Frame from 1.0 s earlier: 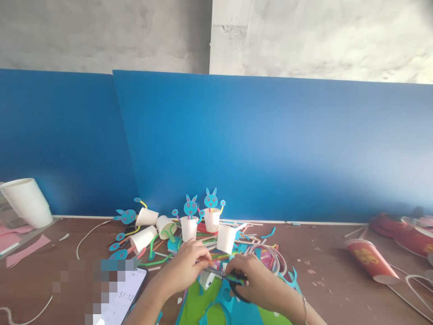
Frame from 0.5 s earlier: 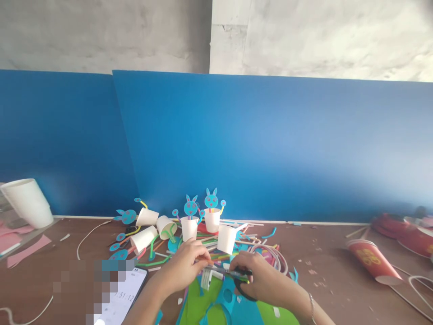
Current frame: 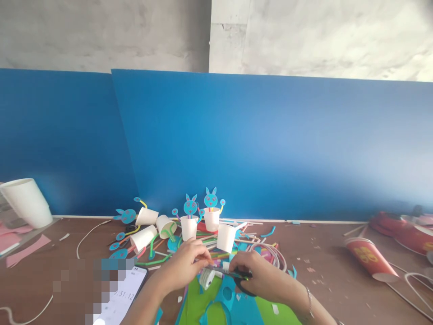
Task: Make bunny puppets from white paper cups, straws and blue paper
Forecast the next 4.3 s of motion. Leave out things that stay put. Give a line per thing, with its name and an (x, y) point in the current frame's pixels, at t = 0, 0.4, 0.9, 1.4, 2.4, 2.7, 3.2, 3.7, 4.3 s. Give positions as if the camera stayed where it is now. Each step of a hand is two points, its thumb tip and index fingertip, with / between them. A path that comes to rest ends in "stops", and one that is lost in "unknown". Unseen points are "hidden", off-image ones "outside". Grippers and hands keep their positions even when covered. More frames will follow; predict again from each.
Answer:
black-handled scissors: (235, 274) (223, 278) (206, 296) (213, 296) (220, 308) stops
white tape roll: (206, 279) (202, 281) (180, 272) stops
bundle of orange, purple and pale bendy straws: hidden (211, 252) (213, 271) (200, 248) (222, 271) (220, 261) stops
left hand: (211, 261)/(213, 267) (212, 245)/(212, 247) (215, 242)/(211, 245) (196, 226)/(195, 228) (223, 251)/(214, 247) (223, 252)/(216, 248) (223, 252)/(221, 250) (223, 247)/(216, 263) (222, 244)/(219, 251)
right hand: (250, 285)/(234, 279) (240, 292)/(225, 278) (214, 310)/(207, 291) (223, 310)/(215, 293) (221, 242)/(220, 253) (217, 244)/(215, 245) (221, 249)/(221, 253) (227, 269)/(224, 267) (224, 256)/(221, 264)

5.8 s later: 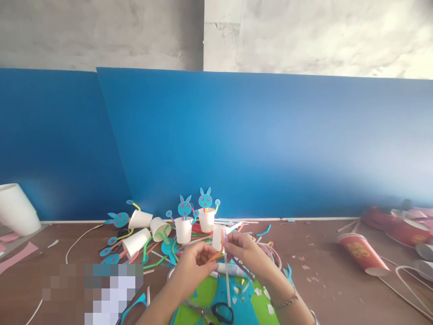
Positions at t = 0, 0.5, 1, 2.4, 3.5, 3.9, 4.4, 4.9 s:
bundle of orange, purple and pale bendy straws: (225, 256) (225, 255) (222, 255) (214, 256) (218, 256) (218, 254) (211, 250) (212, 252)
left hand: (222, 264)/(219, 256) (220, 262)/(222, 252) (216, 251)/(217, 257) (213, 244)/(216, 246) (214, 245)/(213, 262) (215, 246)/(216, 242) (213, 241)/(214, 239) (216, 244)/(217, 245)
right hand: (220, 242)/(223, 248) (221, 241)/(223, 247) (219, 246)/(220, 250) (217, 249)/(218, 254) (215, 242)/(213, 252) (217, 238)/(213, 242) (218, 237)/(219, 240) (212, 246)/(209, 246)

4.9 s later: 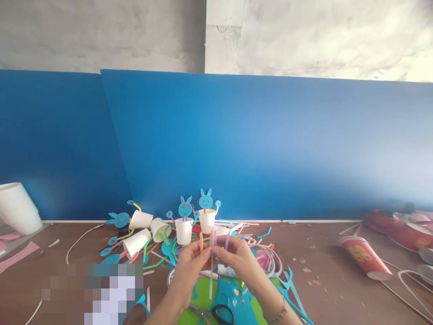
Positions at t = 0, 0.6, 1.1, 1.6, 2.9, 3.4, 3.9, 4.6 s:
bundle of orange, purple and pale bendy straws: (212, 253) (255, 222) (245, 236) (231, 240) hidden hidden hidden hidden
plain white paper cup: (221, 232) (223, 238) (221, 245) (220, 246) (219, 245) (226, 256) (228, 257) (235, 266)
left hand: (216, 245)/(217, 246) (227, 249)/(215, 234) (224, 256)/(215, 236) (224, 257)/(217, 238) (219, 259)/(215, 238) (221, 268)/(224, 246) (225, 270)/(227, 246) (229, 276)/(231, 251)
right hand: (212, 247)/(209, 247) (250, 217)/(245, 219) (241, 234)/(234, 236) (231, 240)/(224, 242) (224, 244)/(219, 248) (237, 258)/(235, 270) (238, 255)/(233, 267) (234, 249)/(232, 259)

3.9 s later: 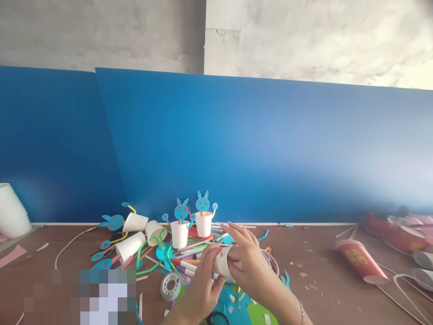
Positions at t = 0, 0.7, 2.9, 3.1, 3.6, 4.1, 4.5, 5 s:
bundle of orange, purple and pale bendy straws: hidden hidden (217, 263) (221, 264) (215, 260) (216, 253) (217, 251) (215, 243)
plain white paper cup: (224, 263) (230, 272) hidden (218, 266) (219, 261) (219, 258) (219, 258) (216, 250)
right hand: (234, 259)/(229, 272) (231, 253)/(228, 264) (223, 248)/(219, 254) (228, 253)/(224, 259) (227, 234)/(227, 249) (223, 235)/(226, 244) (230, 230)/(232, 240) (223, 233)/(223, 243)

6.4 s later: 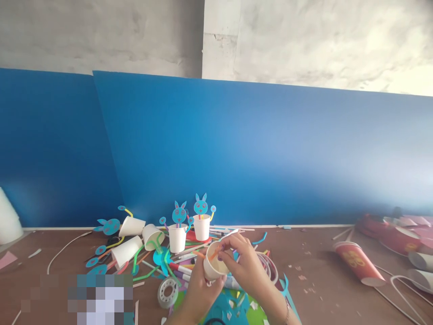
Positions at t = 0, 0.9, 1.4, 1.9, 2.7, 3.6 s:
bundle of orange, purple and pale bendy straws: (219, 255) (205, 240) (213, 246) (222, 250) (220, 253) (219, 231)
plain white paper cup: (216, 262) (204, 252) (210, 254) (219, 264) (219, 265) (220, 246)
left hand: (225, 274)/(217, 248) (213, 258)/(207, 241) (219, 265)/(211, 241) (228, 279)/(223, 252) (229, 280)/(225, 247) (203, 249)/(207, 238)
right hand: (224, 252)/(220, 253) (222, 237)/(218, 245) (229, 234)/(228, 226) (226, 240)/(223, 242) (223, 244)/(219, 244) (215, 247)/(224, 225)

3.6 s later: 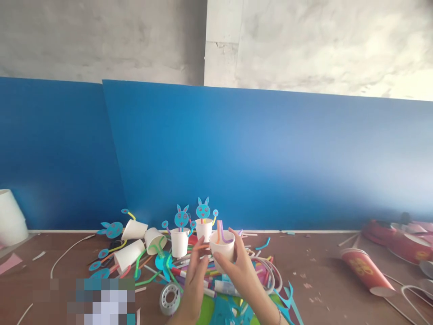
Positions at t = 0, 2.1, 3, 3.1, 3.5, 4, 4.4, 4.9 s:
bundle of orange, purple and pale bendy straws: (221, 235) (204, 252) (220, 248) (220, 247) (222, 256) (217, 247) (217, 238) (215, 242)
plain white paper cup: (222, 250) (206, 273) (216, 264) (219, 260) (220, 274) (215, 266) (216, 258) (213, 262)
left hand: (205, 253)/(209, 242) (192, 237)/(206, 242) (210, 258)/(211, 239) (218, 270)/(212, 236) (224, 278)/(220, 249) (216, 259)/(215, 241) (200, 241)/(210, 238) (194, 241)/(197, 238)
right hand: (217, 252)/(226, 229) (219, 248)/(210, 251) (229, 254)/(230, 259) (230, 253)/(233, 257) (221, 251)/(220, 247) (226, 243)/(220, 234) (231, 236)/(223, 235) (232, 240)/(223, 238)

